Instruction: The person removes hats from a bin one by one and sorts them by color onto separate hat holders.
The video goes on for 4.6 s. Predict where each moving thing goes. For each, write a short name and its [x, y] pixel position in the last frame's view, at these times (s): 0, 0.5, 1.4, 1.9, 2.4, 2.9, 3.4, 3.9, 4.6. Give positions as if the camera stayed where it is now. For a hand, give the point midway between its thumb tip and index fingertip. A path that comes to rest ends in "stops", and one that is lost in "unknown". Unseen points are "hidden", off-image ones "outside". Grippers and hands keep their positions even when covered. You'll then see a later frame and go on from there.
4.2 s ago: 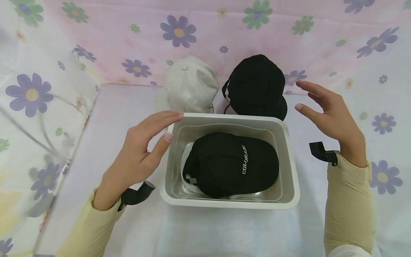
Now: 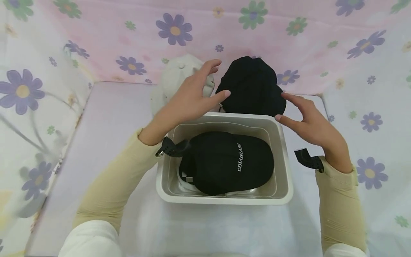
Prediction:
black cap with COLORADO lettering: [226, 163] [226, 163] [226, 163] [226, 163] [226, 164] [223, 163] [222, 161] [226, 156] [259, 116]
left hand: [219, 77] [192, 100] [166, 146] [171, 146] stops
right hand: [274, 106] [233, 132] [197, 154] [195, 159] [197, 165] [207, 165] [223, 160] [236, 148] [285, 103]

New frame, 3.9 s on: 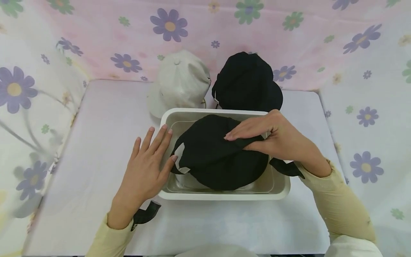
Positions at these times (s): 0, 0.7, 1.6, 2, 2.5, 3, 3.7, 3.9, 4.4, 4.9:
black cap with COLORADO lettering: [222, 152] [255, 111] [253, 79] [248, 80] [246, 81] stops
right hand: [231, 145] [280, 98] [267, 54] [261, 57] [251, 64] [244, 63] [239, 71] [238, 72] [239, 75] [254, 68]

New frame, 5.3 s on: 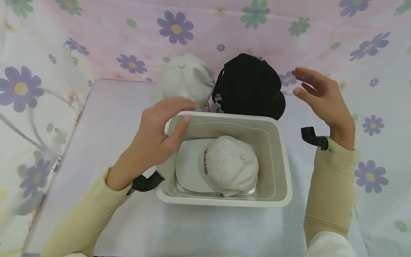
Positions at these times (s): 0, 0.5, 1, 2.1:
left hand: [189, 111] [216, 71] [222, 69] unknown
right hand: [289, 80] [282, 105] [281, 107] unknown

